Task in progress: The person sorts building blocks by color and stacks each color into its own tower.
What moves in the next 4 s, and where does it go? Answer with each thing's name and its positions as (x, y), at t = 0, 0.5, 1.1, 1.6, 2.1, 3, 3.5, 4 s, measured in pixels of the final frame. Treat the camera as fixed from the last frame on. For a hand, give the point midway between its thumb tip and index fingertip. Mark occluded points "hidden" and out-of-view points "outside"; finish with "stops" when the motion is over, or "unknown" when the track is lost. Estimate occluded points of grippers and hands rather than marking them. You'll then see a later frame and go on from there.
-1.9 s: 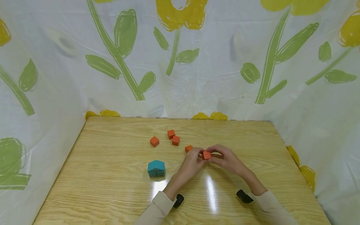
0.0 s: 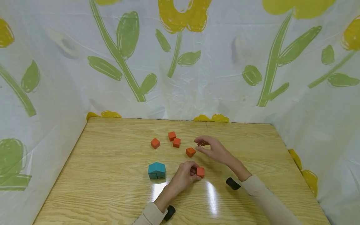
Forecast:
orange cube block: (177, 142) (177, 142) (177, 143) (180, 140) (193, 140) (207, 157) (210, 167) (208, 171)
right hand: (194, 146) (183, 140) (176, 144) (179, 141) (191, 141) (206, 160) (209, 170) (207, 172)

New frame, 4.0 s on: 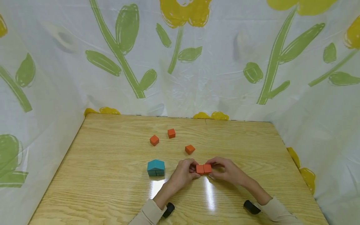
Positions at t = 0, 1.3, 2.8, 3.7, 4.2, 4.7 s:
orange cube block: (172, 133) (172, 133) (171, 133) (185, 132) (194, 140) (201, 148)
right hand: (207, 170) (194, 138) (169, 134) (183, 133) (193, 142) (199, 151)

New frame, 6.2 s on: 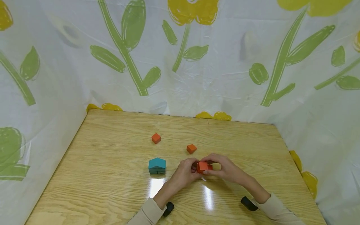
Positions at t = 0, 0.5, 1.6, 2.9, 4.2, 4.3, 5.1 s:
orange cube block: (156, 138) (156, 138) (156, 138) (156, 139) (169, 132) (171, 131) (190, 137)
right hand: (201, 169) (202, 161) (187, 132) (157, 137) (169, 133) (171, 133) (191, 139)

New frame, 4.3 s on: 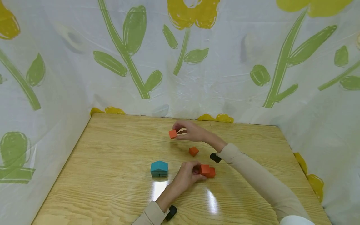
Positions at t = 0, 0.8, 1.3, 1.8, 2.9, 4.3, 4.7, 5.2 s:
orange cube block: (173, 134) (192, 139) (201, 148) (211, 157) (213, 169) stops
orange triangular roof block: (193, 151) (193, 151) (193, 151) (193, 151) (193, 151) (193, 151) (193, 151) (199, 144)
right hand: (172, 135) (192, 142) (202, 150) (211, 159) (214, 171) (192, 150) (189, 152) (196, 148)

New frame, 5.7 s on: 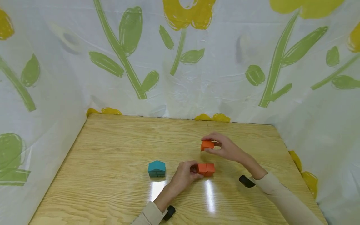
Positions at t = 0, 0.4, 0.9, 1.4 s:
orange triangular roof block: (207, 145) (207, 153) (208, 164) (206, 166)
right hand: (203, 147) (207, 156) (208, 165) (206, 168)

